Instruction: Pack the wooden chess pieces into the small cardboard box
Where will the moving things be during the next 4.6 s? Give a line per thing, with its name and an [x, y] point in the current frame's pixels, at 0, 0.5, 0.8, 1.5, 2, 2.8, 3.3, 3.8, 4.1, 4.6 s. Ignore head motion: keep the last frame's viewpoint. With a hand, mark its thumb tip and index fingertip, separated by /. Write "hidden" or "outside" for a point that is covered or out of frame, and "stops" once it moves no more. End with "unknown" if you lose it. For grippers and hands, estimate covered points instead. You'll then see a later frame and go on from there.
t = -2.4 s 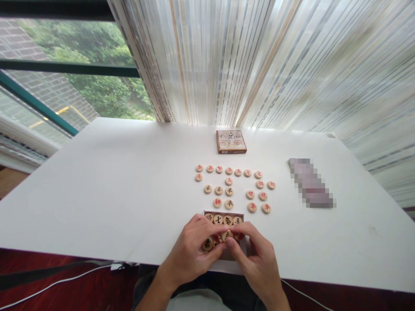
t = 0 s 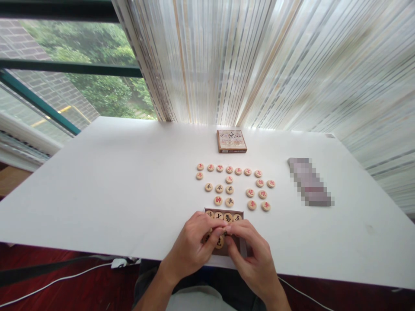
round wooden chess piece with black character: [226, 230] [239, 225] [242, 225] [251, 220] [246, 221] [234, 245] [218, 256] stops
left hand: [220, 229]/[228, 227] [214, 244]/[221, 232] [214, 246]/[220, 241] [218, 245]/[223, 239] [217, 243]/[223, 239] [214, 238]/[222, 238] [216, 240]/[221, 240] [215, 239]/[222, 239] [217, 248]/[222, 240] [211, 227]/[217, 222]
right hand: [230, 239]/[226, 232] [239, 232]/[240, 226] [242, 229]/[243, 228] [248, 226]/[256, 218] [247, 226]/[250, 222] [239, 252]/[237, 249] [221, 253]/[222, 255] [224, 251]/[224, 255] [246, 239]/[243, 240] [248, 234]/[245, 234]

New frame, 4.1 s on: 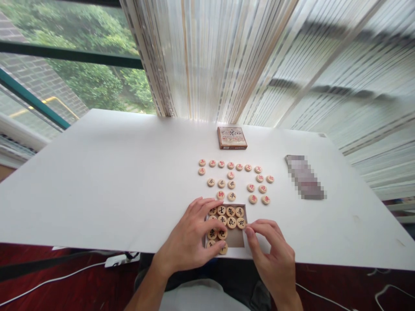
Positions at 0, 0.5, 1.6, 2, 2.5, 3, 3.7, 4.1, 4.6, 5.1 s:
round wooden chess piece with black character: [211, 182] [211, 182] [225, 210] [234, 230] [247, 213] [244, 208] [247, 203] [248, 202] [236, 211] [227, 205]
left hand: [221, 240]/[226, 232] [216, 220]/[221, 215] [223, 218]/[226, 205] [227, 239]/[231, 226] [209, 215]/[216, 211] [208, 208]/[216, 205] [229, 226]/[236, 210] [231, 216]/[235, 202] [234, 214]/[236, 209] [221, 206]/[222, 201]
right hand: [249, 230]/[247, 231] [250, 226]/[247, 226] [259, 221]/[255, 220] [241, 233]/[237, 228] [252, 219]/[248, 213] [247, 213]/[244, 206] [250, 209]/[248, 203] [252, 209]/[251, 203] [241, 218]/[238, 211] [244, 227]/[236, 206]

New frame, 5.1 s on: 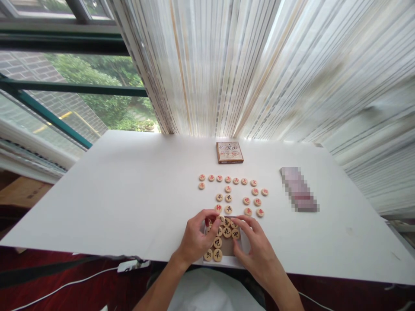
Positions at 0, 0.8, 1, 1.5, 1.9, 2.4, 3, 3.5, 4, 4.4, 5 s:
round wooden chess piece with black character: [222, 219] [226, 223] [229, 228] [229, 233] [228, 232] [240, 224] [241, 227] stops
left hand: [217, 220]/[218, 216] [223, 227]/[224, 221] [227, 230]/[228, 224] [229, 242]/[233, 228] [227, 240]/[232, 227] [213, 229]/[216, 220] [212, 241]/[216, 225] [209, 228]/[214, 222] [213, 229]/[216, 222] [218, 228]/[220, 220] [224, 229]/[224, 218]
right hand: [238, 239]/[231, 220] [237, 231]/[234, 224] [233, 232]/[230, 225] [236, 231]/[232, 229] [233, 232]/[231, 229] [247, 228]/[241, 222] [244, 232]/[243, 229] [245, 232]/[243, 228] stops

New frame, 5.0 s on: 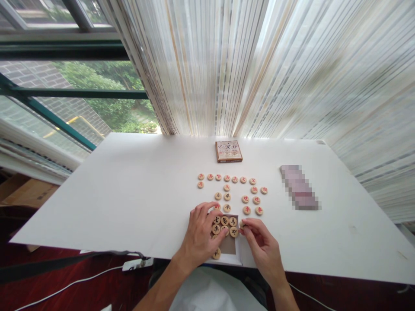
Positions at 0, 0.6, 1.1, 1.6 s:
round wooden chess piece with black character: [243, 224] [234, 231] [225, 232] [223, 232]
left hand: [223, 227]/[223, 216] [230, 239]/[233, 231] [224, 234]/[227, 231] [224, 239]/[224, 227]
right hand: [245, 229]/[243, 222] [237, 238]/[236, 227] [242, 240]/[238, 235] [240, 240]/[236, 236]

